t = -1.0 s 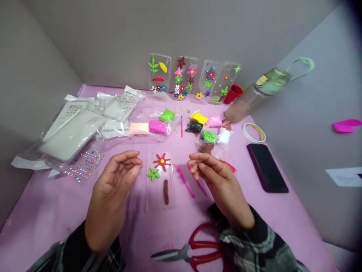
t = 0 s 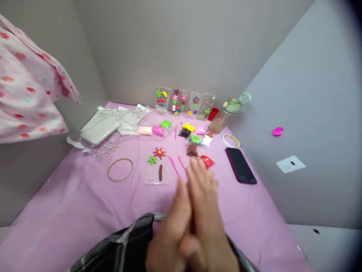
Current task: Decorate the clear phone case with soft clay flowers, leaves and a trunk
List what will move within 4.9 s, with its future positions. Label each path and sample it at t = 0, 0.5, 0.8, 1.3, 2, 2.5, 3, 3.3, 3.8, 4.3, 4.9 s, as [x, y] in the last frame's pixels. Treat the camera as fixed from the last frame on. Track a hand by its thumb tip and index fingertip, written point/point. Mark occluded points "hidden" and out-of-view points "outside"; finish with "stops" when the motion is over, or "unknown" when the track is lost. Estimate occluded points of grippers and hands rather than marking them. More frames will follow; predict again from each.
small piece of brown clay: hidden hidden [172, 171] [173, 173] [172, 176] [173, 179] [174, 181] [173, 181] [174, 177] [167, 174] hidden
right hand: [178, 241]/[184, 173] [186, 177]/[181, 157] [186, 171]/[175, 156] [173, 174]/[173, 173] [171, 176]/[174, 178] [171, 180]/[176, 180] [175, 182]/[178, 179] [173, 183]/[176, 180] [174, 176]/[176, 177] [181, 164]/[175, 170] [179, 166]/[176, 168]

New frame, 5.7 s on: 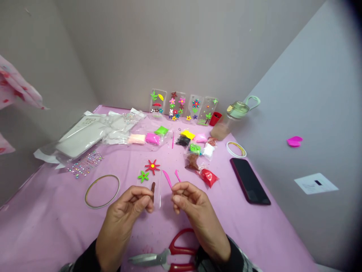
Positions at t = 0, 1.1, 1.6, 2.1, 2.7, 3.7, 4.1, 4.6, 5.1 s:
bag of brown clay: [192, 161] [192, 161] [192, 161] [192, 161] [192, 160] [172, 203] [168, 203] [168, 209] [168, 204]
small piece of brown clay: hidden [160, 200] [163, 209] [161, 211] hidden hidden hidden hidden hidden
left hand: [147, 193]/[148, 198] [158, 205]/[157, 201] [164, 213]/[165, 206] [158, 208]/[157, 211] [171, 217]/[170, 213] [162, 205]/[158, 215] [168, 213]/[159, 219] [168, 212]/[160, 220] [167, 222]/[175, 217]
right hand: [173, 195]/[172, 193] [169, 199]/[167, 202] [164, 207]/[167, 206] [157, 221]/[162, 211] [189, 166]/[197, 164] [173, 213]/[172, 196] [169, 220]/[174, 217] [175, 218]/[179, 227] [173, 219]/[176, 226]

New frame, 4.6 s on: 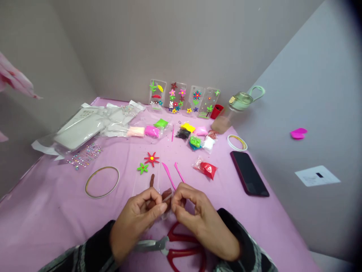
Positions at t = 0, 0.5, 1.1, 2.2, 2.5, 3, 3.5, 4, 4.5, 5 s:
bag of brown clay: [167, 199] [166, 194] [170, 204] [171, 210] [170, 215] [174, 223] [200, 166] [183, 170] stops
bag of light green clay: [195, 141] [195, 141] [195, 141] [195, 141] [195, 141] [195, 141] [195, 141] [193, 140] [168, 190] [172, 191]
left hand: [167, 202]/[159, 210] [165, 211]/[173, 206] [166, 207]/[173, 206] [165, 204]/[165, 208] [164, 203]/[164, 210] [167, 209]/[168, 220] [167, 210]/[165, 214] [167, 213]/[168, 222] [151, 187]/[152, 184] [166, 208]/[159, 215]
right hand: [173, 207]/[177, 216] [171, 208]/[174, 215] [172, 201]/[175, 210] [169, 198]/[170, 208] [170, 199]/[171, 207] [174, 204]/[173, 221] [196, 155]/[196, 165] [190, 140]/[195, 135] [176, 195]/[171, 184] [167, 212]/[176, 215]

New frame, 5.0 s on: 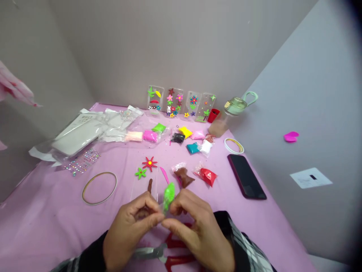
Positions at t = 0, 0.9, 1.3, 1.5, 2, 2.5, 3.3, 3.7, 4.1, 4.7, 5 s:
bag of light green clay: [169, 196] [169, 208] [172, 207] [169, 209] [173, 202] [186, 186] [175, 198] [179, 185] [176, 193] [166, 210] [169, 216]
small piece of green clay: hidden hidden hidden hidden [157, 206] [142, 200] [145, 205] [151, 204] [144, 210] [142, 212] [142, 219]
left hand: [163, 213]/[156, 221] [154, 206]/[158, 208] [159, 212]/[167, 206] [155, 213]/[165, 209] [156, 207]/[160, 207] [139, 188]/[147, 203] [146, 191]/[143, 207] [148, 193]/[149, 200] [149, 197]/[149, 201] [158, 205]/[152, 220] [164, 211]/[161, 218]
right hand: [164, 218]/[173, 220] [165, 218]/[166, 201] [165, 210]/[173, 210] [161, 211]/[171, 210] [169, 205]/[178, 202] [184, 185]/[189, 186] [174, 196]/[176, 193] [179, 186]/[176, 179] [177, 198]/[183, 194] [169, 208]/[168, 201] [166, 206]/[169, 216]

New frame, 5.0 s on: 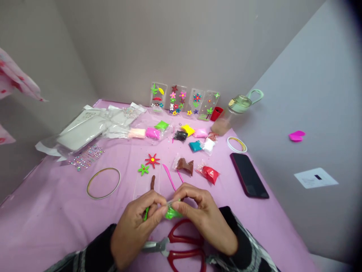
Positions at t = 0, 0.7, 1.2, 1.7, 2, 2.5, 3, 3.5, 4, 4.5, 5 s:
bag of brown clay: [184, 165] [184, 165] [184, 165] [184, 165] [184, 165] [184, 165] [184, 165] [184, 165] [184, 166] [188, 158] [188, 158]
bag of light green clay: [173, 211] [172, 209] [171, 210] [166, 208] [168, 209] [165, 213] [164, 209] [181, 186] [221, 164] stops
small piece of green clay: [146, 214] [144, 207] [144, 207] [145, 206] [144, 205] [138, 210] [137, 210] [147, 201] [157, 193] [154, 202] [157, 198]
pink plastic sculpting knife: [169, 176] [169, 176] [169, 176] [169, 176] [169, 176] [169, 176] [169, 176] [169, 176] [166, 170] [180, 173] [180, 173]
left hand: [168, 206]/[165, 213] [162, 199]/[158, 212] [162, 200]/[157, 213] [160, 200]/[157, 213] [161, 202]/[159, 206] [158, 201]/[160, 206] [156, 200]/[160, 204] [153, 192]/[160, 190] [159, 191]/[164, 186] [164, 201]/[158, 196] [162, 196]/[163, 194]
right hand: [170, 202]/[173, 211] [241, 166]/[259, 167] [237, 169]/[255, 164] [162, 207]/[160, 197] [168, 201]/[169, 207] [165, 201]/[164, 209] [166, 200]/[163, 207] [187, 179]/[182, 181] [171, 192]/[163, 186] [166, 209]/[157, 195] [164, 209]/[158, 196]

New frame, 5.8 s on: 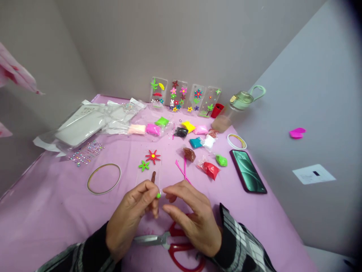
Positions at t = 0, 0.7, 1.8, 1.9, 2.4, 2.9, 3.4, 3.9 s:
small piece of green clay: [158, 196] [164, 197] [166, 197] [162, 199] [163, 200] [162, 197] [174, 190] hidden
left hand: [159, 187]/[158, 200] [160, 199]/[165, 196] [161, 199]/[170, 197] [161, 198]/[169, 198] [162, 200]/[171, 201] [160, 199]/[167, 198] [154, 188]/[158, 192] [158, 187]/[161, 187]
right hand: [164, 207]/[162, 193] [166, 198]/[163, 201] [163, 199]/[168, 197] [162, 200]/[167, 198] [164, 202]/[171, 197] [163, 196]/[169, 197] [172, 192]/[168, 189] [172, 189]/[173, 191]

